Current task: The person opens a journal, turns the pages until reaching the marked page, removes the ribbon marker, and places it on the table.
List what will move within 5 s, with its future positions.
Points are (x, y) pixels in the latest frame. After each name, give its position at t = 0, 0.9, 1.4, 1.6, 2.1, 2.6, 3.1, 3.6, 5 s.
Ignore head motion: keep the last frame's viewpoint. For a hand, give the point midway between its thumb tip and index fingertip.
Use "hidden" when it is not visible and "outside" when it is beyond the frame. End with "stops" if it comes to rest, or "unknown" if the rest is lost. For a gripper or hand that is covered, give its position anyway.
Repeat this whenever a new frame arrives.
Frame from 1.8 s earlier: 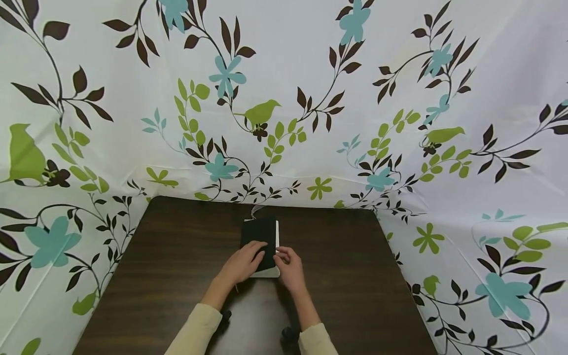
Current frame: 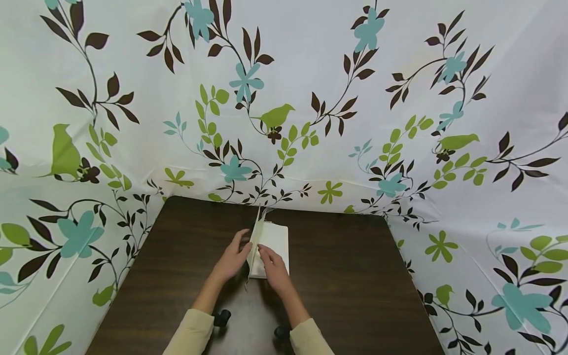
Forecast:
left hand: (246, 238) (237, 244) (235, 243) (235, 243) (234, 242) (232, 240) (231, 237) (231, 238) (229, 246)
right hand: (256, 250) (241, 257) (277, 250) (281, 251) (280, 253) (272, 249) (243, 253) (235, 261) (260, 264)

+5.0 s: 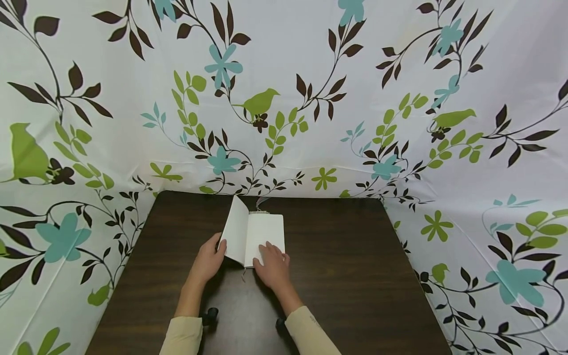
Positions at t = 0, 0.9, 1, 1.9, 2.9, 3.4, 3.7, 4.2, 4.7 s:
right hand: (254, 255) (252, 263) (254, 265) (264, 265) (262, 245) (233, 255) (239, 256) (255, 262) (255, 261)

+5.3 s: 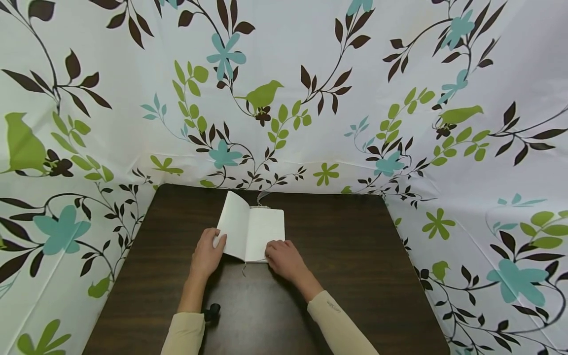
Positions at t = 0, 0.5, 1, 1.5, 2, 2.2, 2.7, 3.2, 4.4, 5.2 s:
right hand: (264, 261) (269, 234) (242, 239) (228, 247) (239, 248) (249, 248) (256, 255) (258, 259) (256, 235) (237, 248)

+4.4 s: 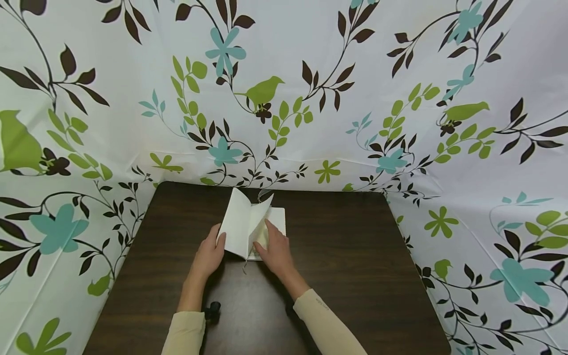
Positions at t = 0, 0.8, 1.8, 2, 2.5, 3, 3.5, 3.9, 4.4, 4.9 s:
cream bookmark with pink ribbon: (261, 235) (261, 235) (257, 230) (256, 230) (257, 228) (285, 219) (298, 225) stops
right hand: (256, 233) (238, 246) (262, 227) (260, 228) (262, 228) (290, 219) (304, 223) (303, 221) (265, 238) (257, 255)

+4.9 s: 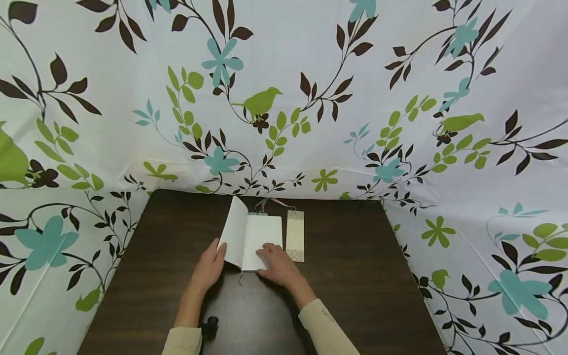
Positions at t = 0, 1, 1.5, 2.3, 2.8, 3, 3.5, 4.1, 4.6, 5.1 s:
right hand: (253, 265) (256, 268) (259, 269) (272, 250) (251, 249) (243, 252) (235, 257) (253, 264) (255, 264) (260, 270)

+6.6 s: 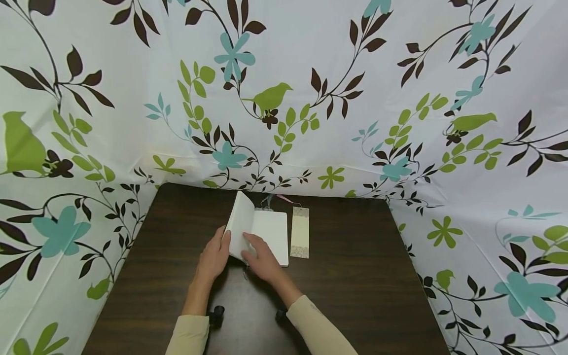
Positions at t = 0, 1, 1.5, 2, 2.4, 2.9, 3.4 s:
right hand: (239, 244) (261, 258) (262, 261) (264, 265) (264, 260) (276, 236) (240, 247)

